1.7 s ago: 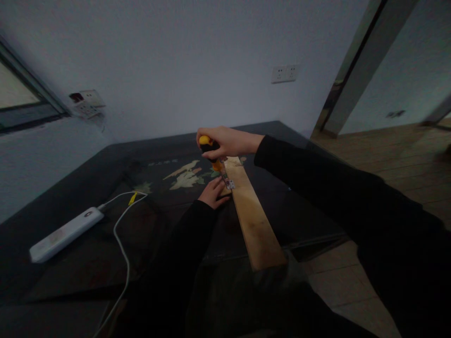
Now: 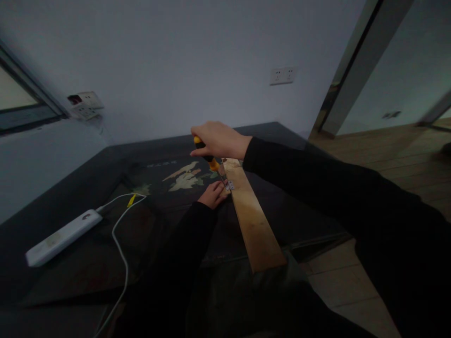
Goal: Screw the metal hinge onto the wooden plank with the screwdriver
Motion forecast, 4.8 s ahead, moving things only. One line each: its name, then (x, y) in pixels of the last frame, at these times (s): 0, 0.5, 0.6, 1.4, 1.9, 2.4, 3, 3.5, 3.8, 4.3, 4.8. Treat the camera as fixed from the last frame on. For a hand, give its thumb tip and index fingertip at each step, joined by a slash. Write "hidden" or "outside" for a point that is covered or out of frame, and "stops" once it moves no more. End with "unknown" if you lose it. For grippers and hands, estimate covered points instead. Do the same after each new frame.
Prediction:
right hand: (193, 154)/(195, 145) (198, 163)/(189, 153) (195, 159)/(190, 150) (188, 154)/(189, 147) (188, 153)/(189, 147) (187, 156)/(192, 146) (187, 159)/(190, 150) (187, 161)/(190, 151) unknown

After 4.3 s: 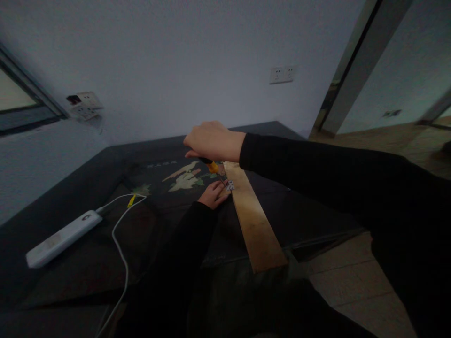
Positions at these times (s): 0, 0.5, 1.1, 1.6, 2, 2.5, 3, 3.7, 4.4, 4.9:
yellow and black screwdriver: (211, 164) (211, 166) (211, 166) (212, 170) (211, 173) (211, 172) (213, 173) stops
right hand: (189, 155)/(190, 146) (197, 163)/(192, 160) (197, 163)/(195, 157) (184, 163)/(190, 153) (184, 165)/(188, 156) (184, 163)/(188, 155) (184, 165)/(186, 161) (183, 165)/(189, 156) (189, 172)/(184, 166) (195, 171)/(191, 161)

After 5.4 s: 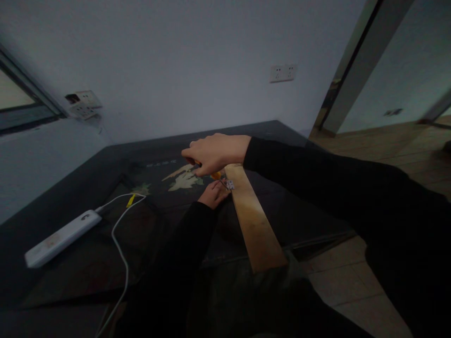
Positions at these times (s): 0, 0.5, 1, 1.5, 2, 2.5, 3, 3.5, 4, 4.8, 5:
yellow and black screwdriver: (215, 175) (215, 171) (215, 170) (214, 170) (214, 170) (213, 170) (213, 170) (222, 146) (280, 168) (294, 170) (295, 171)
left hand: (226, 195)/(227, 181) (225, 196)/(227, 183) (224, 197)/(230, 191) (224, 198)/(230, 191) (222, 197)/(229, 191) (222, 197)/(229, 190) (222, 197)/(230, 191) (223, 196)/(229, 190) (223, 194)/(229, 189) (226, 193)/(232, 190) (225, 194)/(233, 190)
right hand: (194, 173)/(190, 163) (195, 171)/(194, 159) (192, 167)/(194, 157) (193, 170)/(193, 156) (198, 165)/(192, 157) (198, 167)/(192, 157) (198, 166)/(192, 157) (216, 133)/(218, 130) (286, 171)/(286, 164) (295, 178)/(290, 173) (295, 179)/(290, 175)

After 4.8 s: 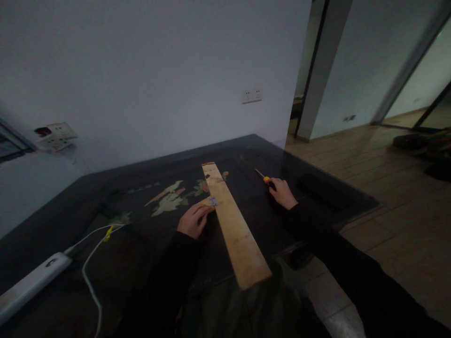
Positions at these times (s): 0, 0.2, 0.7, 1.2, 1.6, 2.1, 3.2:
wooden plank with metal hinge and small block: (230, 220) (230, 220) (230, 220) (230, 220) (230, 220) (232, 215) (250, 196)
left hand: (205, 213)/(212, 208) (205, 213)/(213, 209) (206, 214)/(213, 209) (211, 216)/(217, 212) (224, 232)/(220, 215) (231, 225)/(226, 208) (252, 207)/(246, 190)
right hand: (270, 188)/(266, 184) (271, 189)/(266, 185) (271, 191)/(268, 182) (270, 186)/(269, 178) (241, 209)/(238, 199) (236, 211)/(234, 199) (255, 193)/(254, 184)

